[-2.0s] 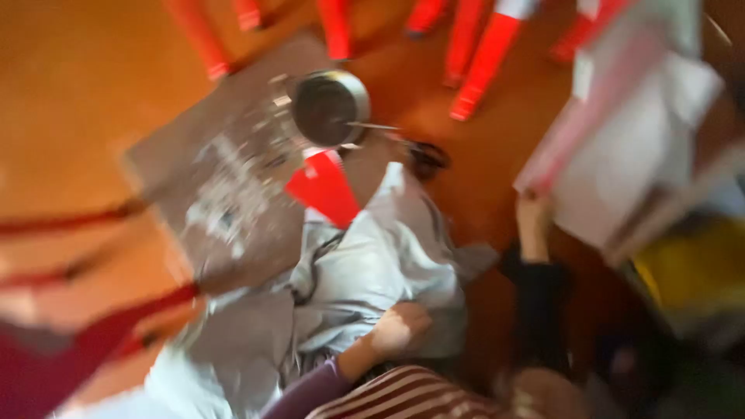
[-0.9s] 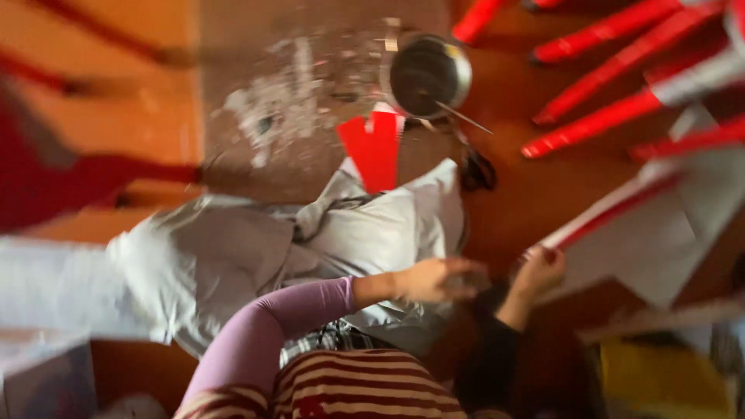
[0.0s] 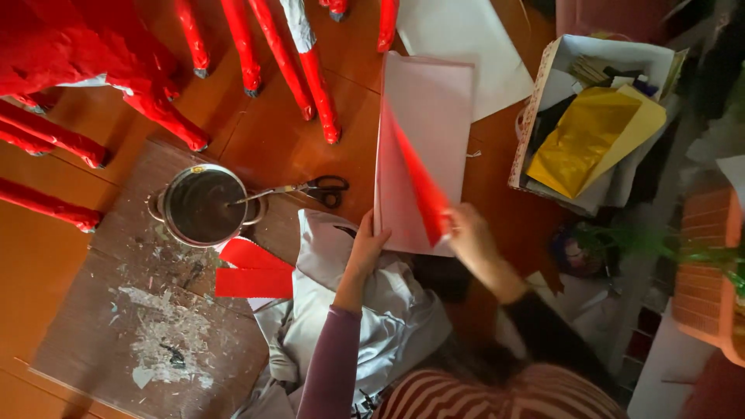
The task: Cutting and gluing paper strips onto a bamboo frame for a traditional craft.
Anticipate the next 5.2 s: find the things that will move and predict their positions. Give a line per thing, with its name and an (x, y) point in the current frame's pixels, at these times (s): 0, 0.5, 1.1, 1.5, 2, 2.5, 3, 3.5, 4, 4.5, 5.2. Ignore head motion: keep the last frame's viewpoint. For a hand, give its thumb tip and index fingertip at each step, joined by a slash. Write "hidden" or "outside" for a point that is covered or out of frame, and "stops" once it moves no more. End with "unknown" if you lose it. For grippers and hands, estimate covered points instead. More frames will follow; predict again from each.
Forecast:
large red paper sheet with white back: (425, 151) (421, 167) (442, 158) (454, 176) (448, 184) (444, 185) (449, 188) (452, 194) (511, 183) (494, 169) (471, 240)
white paper sheet with red triangle: hidden hidden hidden hidden hidden hidden hidden (422, 203) (446, 177) (428, 171) (476, 151)
left hand: (389, 228)/(381, 209) (378, 237)/(372, 215) (398, 233)/(393, 214) (406, 233)/(404, 215) (403, 232)/(402, 217) (399, 231)/(398, 215) (404, 232)/(403, 216) (414, 243)/(395, 221) (406, 239)/(388, 210) (398, 230)/(379, 207) (397, 241)/(393, 212)
right hand: (446, 219)/(445, 212) (432, 226)/(437, 217) (443, 222)/(441, 210) (414, 261)/(431, 259) (438, 255)/(454, 255) (432, 253)/(442, 252) (437, 251)/(443, 249) (496, 252)/(503, 251) (459, 232)/(464, 216) (450, 203)/(448, 190) (509, 150)/(499, 138)

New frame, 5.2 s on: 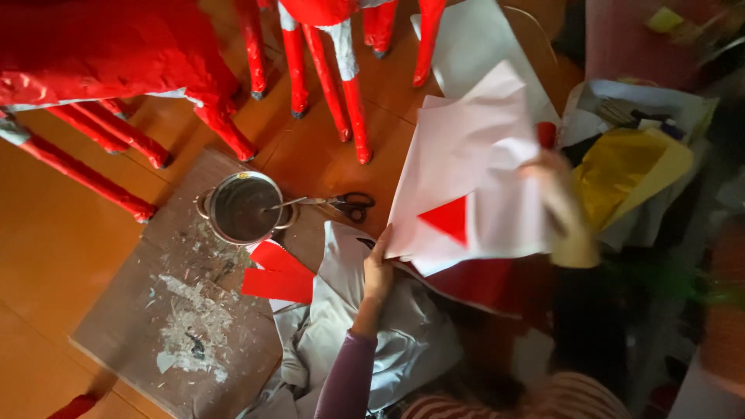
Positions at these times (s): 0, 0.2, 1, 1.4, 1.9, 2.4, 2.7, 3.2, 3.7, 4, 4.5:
large red paper sheet with white back: (466, 262) (436, 208) (495, 196) (502, 138) (405, 219) (284, 320) outside outside outside (180, 405) (173, 366)
white paper sheet with red triangle: (477, 175) (535, 150) (515, 46) stops
left hand: (391, 256)/(389, 226) (387, 254)/(397, 234) (456, 284)/(468, 254) (269, 343)/(261, 342) outside outside outside (174, 418)/(171, 379) outside outside outside
right hand: (510, 178)/(501, 164) (576, 127)/(567, 109) (446, 162)/(450, 150) (498, 153)/(481, 144) unknown

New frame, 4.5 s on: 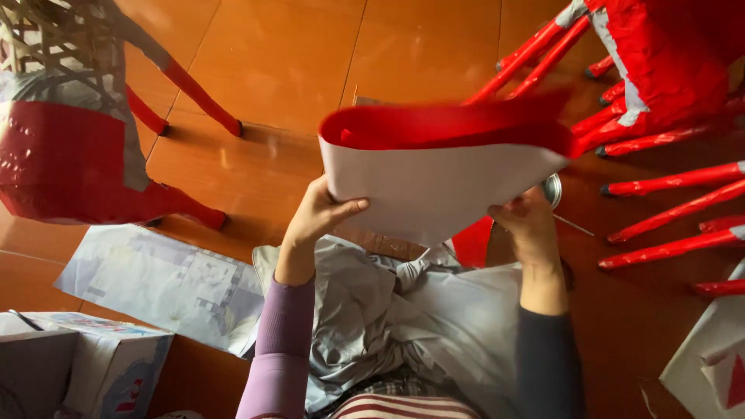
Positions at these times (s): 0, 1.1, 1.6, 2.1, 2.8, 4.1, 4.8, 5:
large red paper sheet with white back: (442, 169) (361, 165) (385, 147) (385, 154) (392, 156) (390, 159) (389, 173) (382, 176)
left hand: (367, 204)/(366, 180) (350, 197)/(353, 185) (364, 216)/(373, 222) (282, 191)/(280, 190) (295, 210)/(291, 202) (393, 232)/(385, 206) (391, 231)/(383, 207) (369, 219)/(356, 196)
right hand: (487, 208)/(497, 177) (367, 130)/(369, 134) (394, 124)/(393, 108) (458, 233)/(460, 230) (468, 226)/(477, 222) (468, 231)/(474, 223) (397, 226)/(395, 222) (431, 226)/(431, 225)

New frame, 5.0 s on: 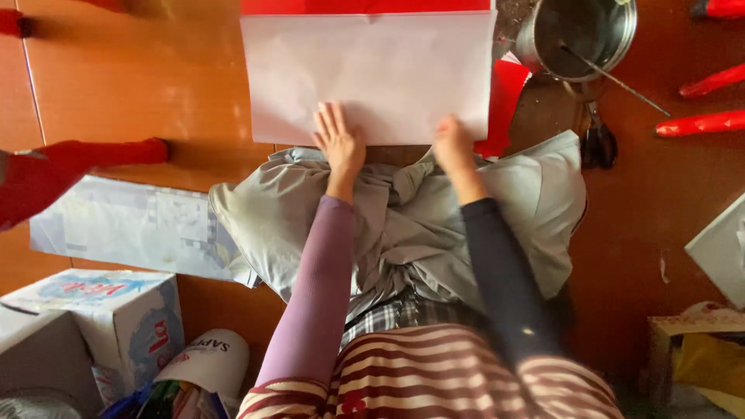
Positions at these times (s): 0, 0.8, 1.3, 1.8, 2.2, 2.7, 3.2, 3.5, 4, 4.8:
large red paper sheet with white back: (370, 64) (370, 43) (367, 31) (369, 19) (370, 25) (379, 56) (370, 87) (370, 87) (378, 68) (380, 55)
left hand: (361, 127)/(339, 99) (290, 114)/(260, 114) (380, 105)/(370, 77) (402, 56)/(396, 23) (404, 54)/(399, 21) (403, 80)/(399, 63) (412, 92)/(402, 83) (399, 119)/(386, 116) (390, 84)/(387, 61) (416, 42)/(410, 4)
right hand: (440, 127)/(441, 127) (464, 135)/(467, 136) (465, 136)/(467, 137) (461, 94)/(457, 97) outside (549, 37)/(539, 40) (473, 130)/(484, 130) (476, 127)/(479, 125) (476, 110)/(482, 106) (479, 99)/(486, 93)

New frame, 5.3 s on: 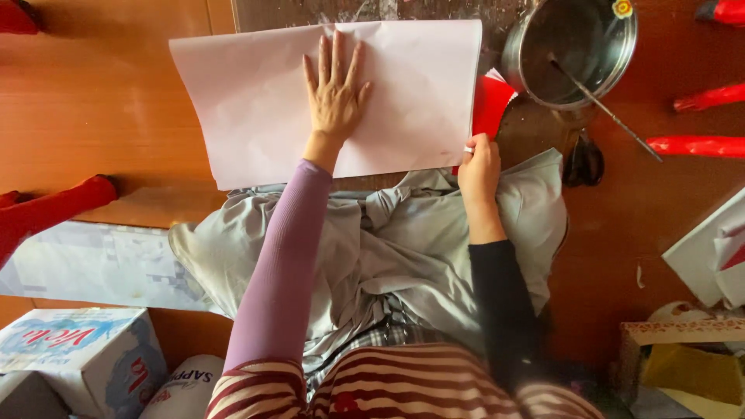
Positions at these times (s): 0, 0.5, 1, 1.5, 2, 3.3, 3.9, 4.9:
large red paper sheet with white back: (335, 102) (337, 107) (328, 109) (345, 113) (337, 103) (340, 103) (360, 115) (331, 108)
left hand: (377, 81)/(364, 36) (378, 89)/(365, 46) (325, 78)/(301, 38) (265, 64)/(241, 32) (225, 148)/(220, 147) (240, 151)/(234, 130) (244, 157)/(237, 142) (219, 153)/(217, 139)
right hand: (468, 149)/(472, 141) (411, 120)/(411, 98) (420, 50)/(453, 10) (444, 63)/(480, 28) (440, 52)/(476, 17) (269, 188)/(236, 177) (206, 112)/(187, 65) (461, 128)/(469, 126)

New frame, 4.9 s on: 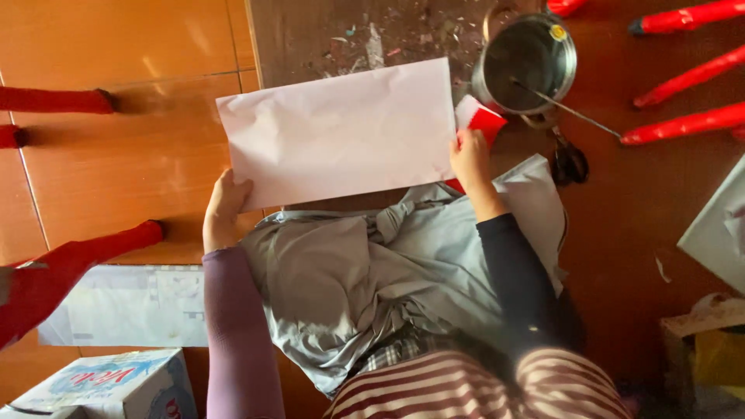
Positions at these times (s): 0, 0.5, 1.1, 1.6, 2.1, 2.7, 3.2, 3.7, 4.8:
large red paper sheet with white back: (340, 134) (339, 137) (354, 120) (369, 126) (365, 117) (367, 112) (361, 112) (358, 115) (372, 120)
black-handled scissors: (565, 154) (565, 154) (565, 154) (570, 163) (553, 192) (320, 231) (312, 231) (301, 212) (292, 170)
left hand: (251, 182)/(249, 173) (250, 168)/(248, 153) (268, 172)/(263, 161) (279, 175)/(279, 166) (289, 176)/(278, 165) (302, 182)/(285, 165) (303, 183)/(283, 166) (302, 181)/(284, 167) (294, 173)/(275, 149)
right hand: (452, 136)/(458, 134) (437, 147)/(440, 144) (456, 125)/(466, 121) (569, 181)/(579, 161) (550, 222)/(558, 187) (328, 227)/(326, 239) (311, 231)/(318, 233) (298, 213)/(305, 220) (291, 175)/(295, 186)

